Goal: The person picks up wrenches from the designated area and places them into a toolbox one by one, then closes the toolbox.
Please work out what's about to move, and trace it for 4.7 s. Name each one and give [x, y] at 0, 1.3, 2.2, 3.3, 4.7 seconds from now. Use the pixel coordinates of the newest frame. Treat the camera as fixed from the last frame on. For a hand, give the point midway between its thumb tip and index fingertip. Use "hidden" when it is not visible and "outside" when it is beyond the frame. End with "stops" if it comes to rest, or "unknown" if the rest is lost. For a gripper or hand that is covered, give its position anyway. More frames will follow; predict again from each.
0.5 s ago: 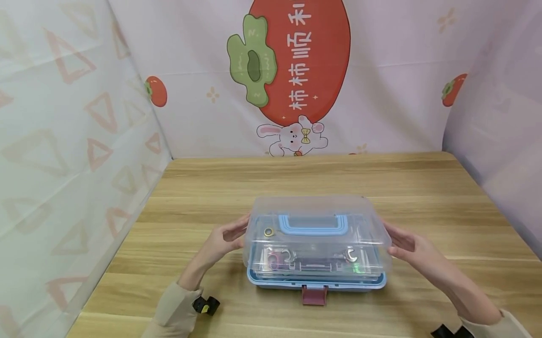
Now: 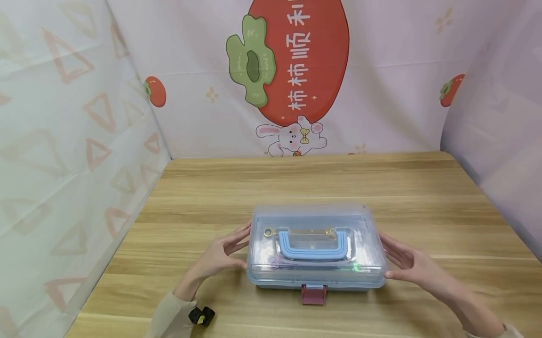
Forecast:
pink toolbox latch: [313, 296] [313, 296] [313, 296] [311, 295] [312, 283]
right hand: [384, 253] [350, 267] [315, 293] [310, 291] [321, 288]

